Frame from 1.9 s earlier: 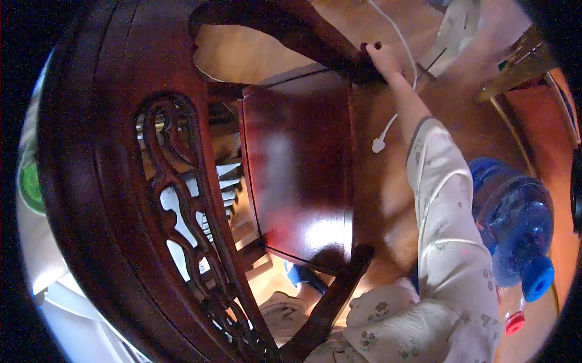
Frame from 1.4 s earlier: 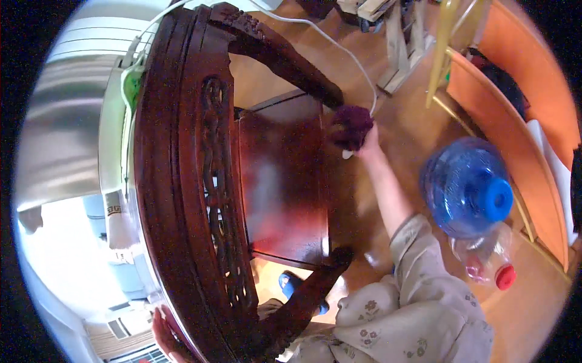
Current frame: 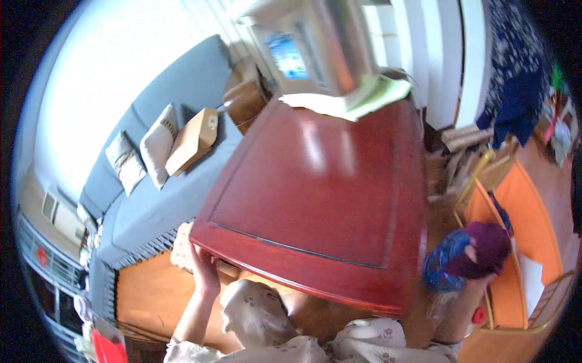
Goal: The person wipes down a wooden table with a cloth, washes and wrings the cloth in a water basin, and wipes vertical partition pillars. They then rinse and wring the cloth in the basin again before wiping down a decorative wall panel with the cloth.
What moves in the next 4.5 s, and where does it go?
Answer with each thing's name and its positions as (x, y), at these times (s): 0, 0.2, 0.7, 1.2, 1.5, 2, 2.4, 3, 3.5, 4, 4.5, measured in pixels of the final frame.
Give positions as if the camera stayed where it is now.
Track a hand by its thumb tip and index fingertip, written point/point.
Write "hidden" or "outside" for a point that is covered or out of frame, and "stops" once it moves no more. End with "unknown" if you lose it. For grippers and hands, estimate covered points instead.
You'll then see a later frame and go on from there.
purple cleaning cloth: (482, 249) (530, 232) (196, 207) (270, 189) (282, 94) (321, 90) (331, 133) (338, 170) (328, 183) (330, 178) (320, 145)
left hand: (187, 243)/(205, 235) (199, 261)/(219, 246) (189, 236)/(206, 201) (270, 186)/(273, 181) (289, 107)/(278, 96) (314, 94)/(326, 97) (325, 134)/(335, 137) (332, 172)/(333, 179) (327, 180)/(336, 178) (327, 177)/(334, 177) (319, 145)/(323, 144)
right hand: (475, 244)/(478, 234) (516, 206)/(530, 194) (192, 238)/(190, 195) (229, 224)/(255, 184) (225, 231)/(250, 199) (215, 245)/(238, 230) (212, 239)/(232, 213) (205, 221)/(218, 197) (215, 228)/(230, 198) (232, 220)/(230, 198) (218, 231)/(230, 206)

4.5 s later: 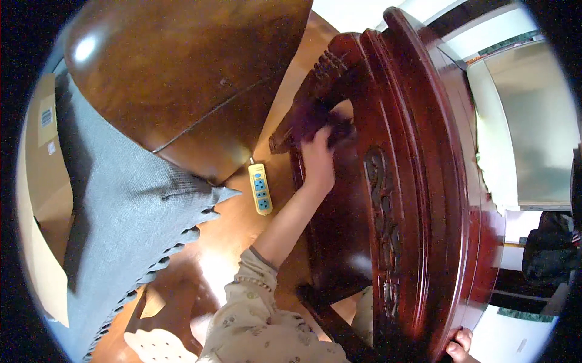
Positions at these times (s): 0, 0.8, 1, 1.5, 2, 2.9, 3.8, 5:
purple cleaning cloth: (316, 122) (282, 178) (281, 240) outside hidden hidden hidden outside
left hand: (322, 125)/(320, 118) (276, 185)/(283, 173) (262, 249)/(275, 221) outside unknown
right hand: outside outside/(428, 351) outside/(428, 352) outside outside/(400, 362) unknown

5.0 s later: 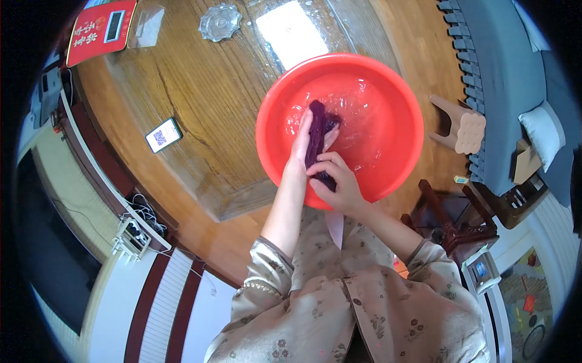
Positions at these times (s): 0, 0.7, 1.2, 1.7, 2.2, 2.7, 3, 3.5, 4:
purple cleaning cloth: (319, 141) (329, 116) (330, 122) (325, 150) (320, 121) (331, 130) (345, 156) (317, 124) (325, 128)
left hand: (312, 113)/(324, 115) (306, 134)/(291, 122) (300, 128)/(297, 121) (311, 133)/(322, 130) (311, 132)/(290, 124) (311, 127)/(300, 119) (316, 133)/(308, 126) (324, 142)/(301, 132) (312, 130)/(302, 126)
right hand: (319, 177)/(317, 168) (340, 145)/(338, 123) (341, 133)/(330, 125) (328, 134)/(335, 135) (341, 136)/(335, 124) (342, 156)/(345, 144) (359, 152)/(360, 145) (350, 146)/(339, 125) (352, 155)/(334, 133)

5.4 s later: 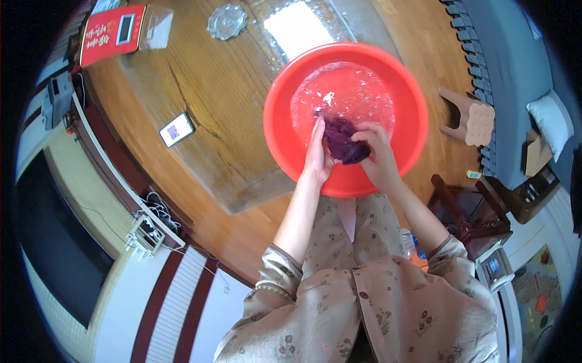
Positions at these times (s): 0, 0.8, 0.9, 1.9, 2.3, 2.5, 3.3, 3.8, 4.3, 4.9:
purple cleaning cloth: (344, 141) (347, 134) (345, 135) (345, 156) (339, 184) (321, 181) (306, 143) (308, 165) (434, 229) (458, 232)
left hand: (323, 123)/(324, 119) (332, 129)/(340, 129) (329, 128)/(339, 128) (332, 135)/(341, 126) (381, 162)/(385, 165) (363, 175)/(366, 181) (310, 122)/(310, 115) (306, 155)/(323, 133) (449, 225)/(454, 211) (466, 234)/(474, 219)
right hand: (361, 156)/(354, 139) (344, 121)/(346, 125) (341, 122)/(346, 127) (336, 165)/(340, 161) (312, 211)/(313, 201) (303, 198)/(301, 188) (325, 139)/(329, 131) (387, 217)/(388, 206) (408, 260)/(407, 257) (440, 263)/(439, 253)

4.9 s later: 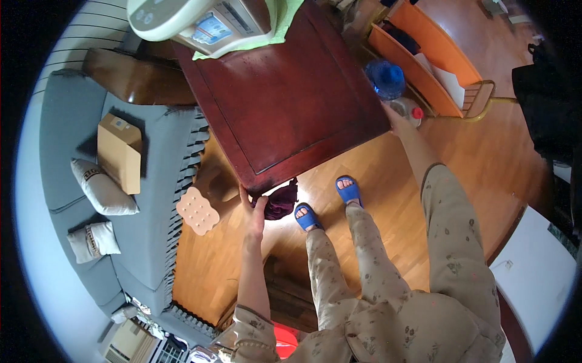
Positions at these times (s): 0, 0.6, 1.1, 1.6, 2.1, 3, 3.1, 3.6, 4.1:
purple cleaning cloth: (280, 201) (246, 213) (210, 233) (187, 241) (252, 296) (338, 259) (339, 254) outside hidden
dark red wooden side table: (277, 86) (272, 109) (252, 138) (245, 153) stops
white power cord: hidden hidden (345, 75) (345, 75) (345, 75) (309, 109) (317, 116) (300, 57) (300, 57)
left hand: (266, 196)/(244, 181) (230, 208)/(219, 192) (195, 228)/(187, 213) (175, 234)/(163, 223) (235, 295)/(227, 283) (320, 265)/(311, 254) (324, 260)/(311, 248) (123, 20)/(127, 35) unknown
right hand: (380, 92)/(367, 100) (359, 136)/(346, 137) (314, 197)/(305, 196) (283, 221)/(283, 214) (336, 118)/(347, 93) (297, 135)/(300, 139) (309, 143)/(316, 142) (296, 50)/(296, 55) outside

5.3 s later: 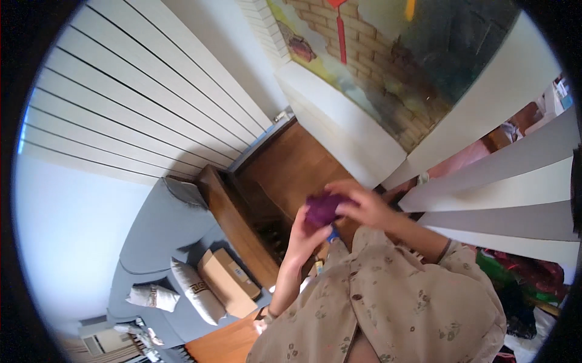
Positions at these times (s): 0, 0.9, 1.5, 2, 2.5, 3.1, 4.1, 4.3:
purple cleaning cloth: (325, 211) (373, 140) (366, 138) (473, 237) (496, 277) hidden (452, 215) (455, 230)
left hand: (322, 223)/(317, 205) (344, 112)/(363, 113) (351, 116)/(350, 117) (425, 225)/(439, 201) (405, 216)/(419, 217) (366, 155)/(372, 154) (422, 215)/(431, 198) (439, 246)/(463, 223)
right hand: (341, 210)/(334, 193) (393, 118)/(388, 112) (412, 158)/(403, 159) (473, 284)/(482, 265) (511, 251)/(526, 244) unknown

